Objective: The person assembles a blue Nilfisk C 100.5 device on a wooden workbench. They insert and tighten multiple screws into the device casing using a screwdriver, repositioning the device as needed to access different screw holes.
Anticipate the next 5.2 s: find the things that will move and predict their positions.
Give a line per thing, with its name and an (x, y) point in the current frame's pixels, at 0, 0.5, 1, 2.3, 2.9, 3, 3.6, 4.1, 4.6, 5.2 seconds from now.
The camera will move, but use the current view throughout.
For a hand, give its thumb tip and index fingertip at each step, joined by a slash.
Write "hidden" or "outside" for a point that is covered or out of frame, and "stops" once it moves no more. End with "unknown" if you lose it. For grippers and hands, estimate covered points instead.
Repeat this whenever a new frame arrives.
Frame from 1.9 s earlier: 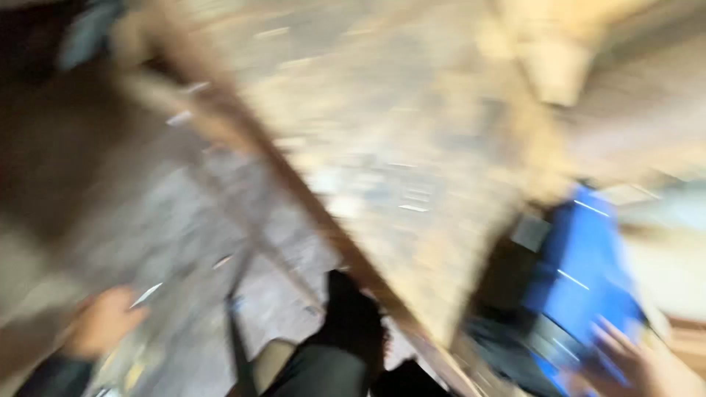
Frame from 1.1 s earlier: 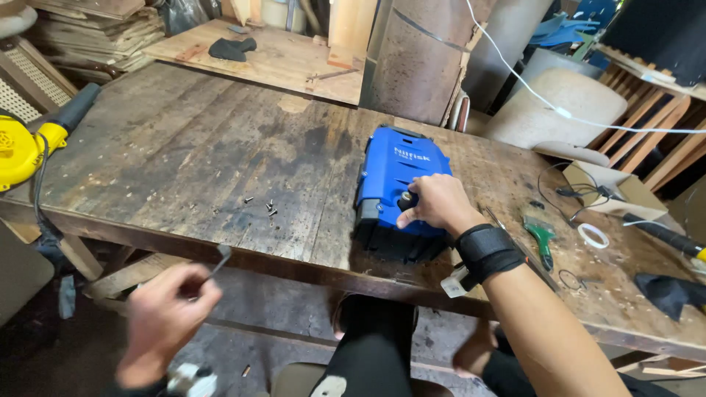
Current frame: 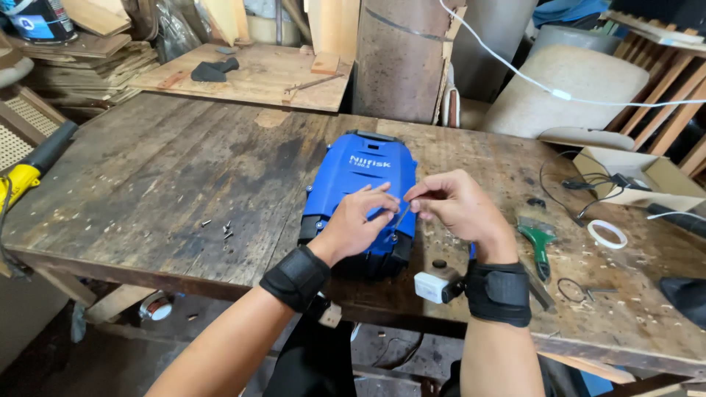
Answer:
left hand: (393, 216)/(395, 209) (388, 222)/(397, 220) (388, 221)/(394, 216) (400, 224)/(396, 220) (398, 228)/(395, 223) stops
right hand: (417, 206)/(407, 202) (419, 210)/(405, 202) (410, 209)/(399, 205) (413, 203)/(405, 195) (414, 205)/(402, 199) (413, 205)/(400, 198) (395, 201)/(401, 201) (403, 204)/(393, 192) (407, 199)/(394, 194) (398, 194)/(411, 201)

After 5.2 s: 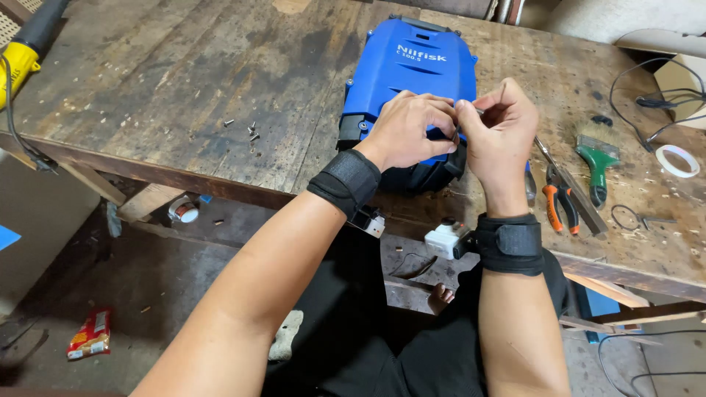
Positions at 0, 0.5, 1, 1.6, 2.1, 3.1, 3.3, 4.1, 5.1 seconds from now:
small metal hex key: (459, 126) (458, 127) (459, 130) (459, 135) (463, 126) (457, 128) (457, 128) (473, 112) (462, 126)
right hand: (460, 103)/(477, 112) (481, 114)/(455, 117) (467, 123)/(467, 123) (461, 105)/(462, 107) (475, 117)/(459, 113) (466, 113)/(461, 111) (477, 118)/(458, 116) (459, 107)/(467, 110) (466, 121)/(472, 114)

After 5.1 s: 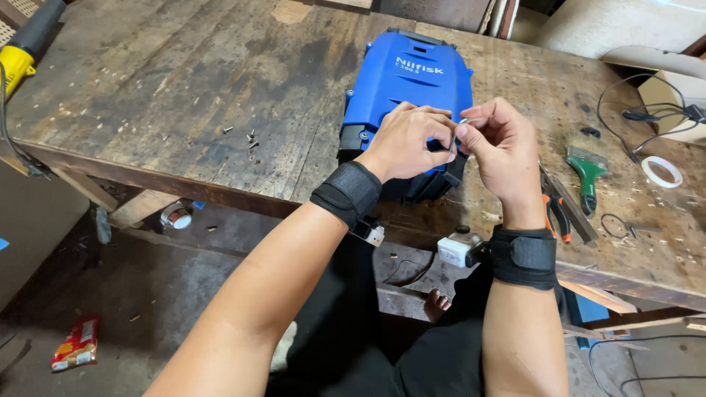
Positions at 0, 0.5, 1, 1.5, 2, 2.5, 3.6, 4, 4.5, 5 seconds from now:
left hand: (450, 159)/(441, 155) (456, 155)/(454, 141) (453, 158)/(442, 151) (453, 158)/(442, 152) (454, 159)/(447, 139) (451, 161)/(443, 155) (454, 159)/(447, 142) (452, 162)/(438, 152) (453, 162)/(442, 153) (455, 157)/(450, 142)
right hand: (460, 128)/(466, 121) (456, 127)/(461, 125) (474, 128)/(454, 130) (464, 135)/(456, 130) (446, 124)/(461, 132) (461, 116)/(462, 114) (457, 121)/(470, 133) (461, 130)/(458, 123) (466, 126)/(478, 142) (458, 123)/(471, 138)

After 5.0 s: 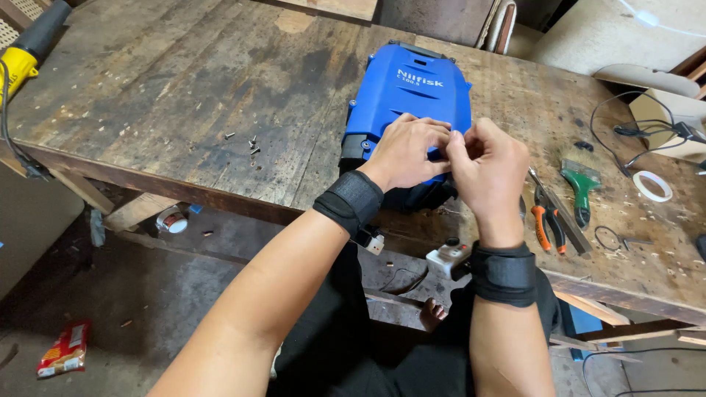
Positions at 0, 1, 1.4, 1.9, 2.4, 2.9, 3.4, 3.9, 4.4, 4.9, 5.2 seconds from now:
small metal hex key: hidden hidden hidden hidden hidden hidden (467, 155) (472, 160) (477, 164) stops
left hand: (452, 165)/(448, 151) (450, 169)/(440, 158) (450, 168)/(440, 156) (448, 166)/(448, 150) (450, 164)/(448, 146) (450, 165)/(446, 149) (451, 164)/(451, 144) (450, 166)/(452, 146) (278, 112)/(280, 111) (253, 142)/(259, 141) (274, 131)/(280, 127)
right hand: (457, 133)/(469, 147) (452, 136)/(459, 144) (451, 128)/(459, 142) (455, 126)/(464, 141) (450, 126)/(462, 148) (454, 123)/(466, 152) (456, 120)/(464, 148) (460, 122)/(466, 147) (497, 122)/(481, 145) (489, 134)/(474, 152) (491, 131)/(474, 147)

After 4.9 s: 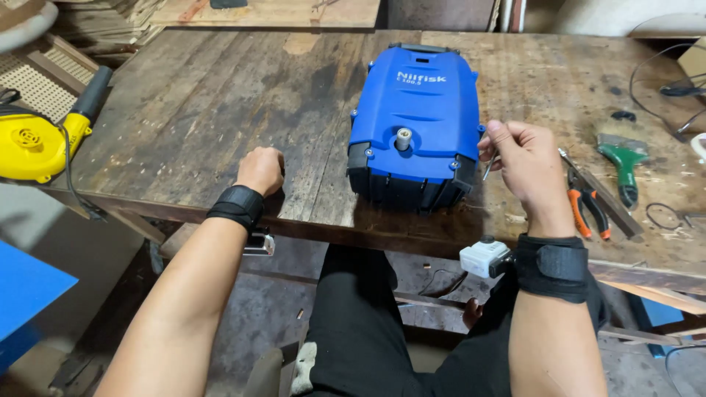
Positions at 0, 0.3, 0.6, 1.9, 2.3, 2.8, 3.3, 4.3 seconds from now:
blue Nilfisk pressure washer: (416, 124) (416, 124) (417, 129) (457, 133) (447, 133) (441, 136) (434, 132) (434, 122)
small metal hex key: (489, 164) (489, 161) (489, 158) (555, 153) hidden hidden hidden hidden
left hand: (276, 169)/(282, 167) (290, 157)/(295, 152) (356, 165)/(366, 160) (404, 179)/(417, 176) (430, 236)/(438, 235) (419, 231)/(420, 229) (411, 223)/(412, 222) (392, 96)/(400, 96)
right hand: (492, 124)/(481, 145) (494, 121)/(481, 139) (499, 119)/(483, 135) (568, 115)/(549, 135) (555, 116)/(541, 116) (547, 122)/(542, 135) (538, 121)/(525, 129) (446, 147)/(457, 153)

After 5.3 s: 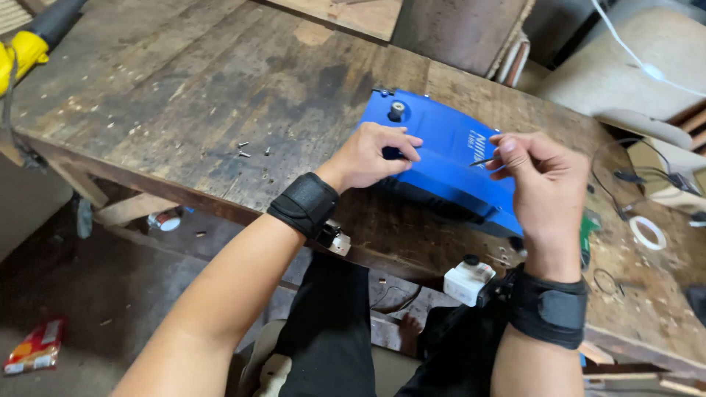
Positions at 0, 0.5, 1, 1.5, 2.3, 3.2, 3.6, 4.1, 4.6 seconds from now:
blue Nilfisk pressure washer: (450, 160) (448, 147) (457, 169) (458, 164) (471, 153) stops
small metal hex key: (482, 162) (464, 152) (483, 159) (501, 166) (432, 150) (429, 132) (443, 141) (433, 129) (453, 137)
small metal screw: hidden hidden (408, 148) (410, 148) (414, 148) (416, 145) (418, 152) (415, 146) (426, 144)
left hand: (406, 164)/(414, 157) (408, 159)/(412, 154) (409, 156)/(413, 146) (409, 146)/(412, 141) (413, 156)/(418, 147) (415, 154)/(414, 145) (419, 159)/(421, 150) (416, 156)/(416, 147) (424, 156)/(428, 142)
right hand: (504, 142)/(494, 144) (490, 132)/(479, 137) unknown

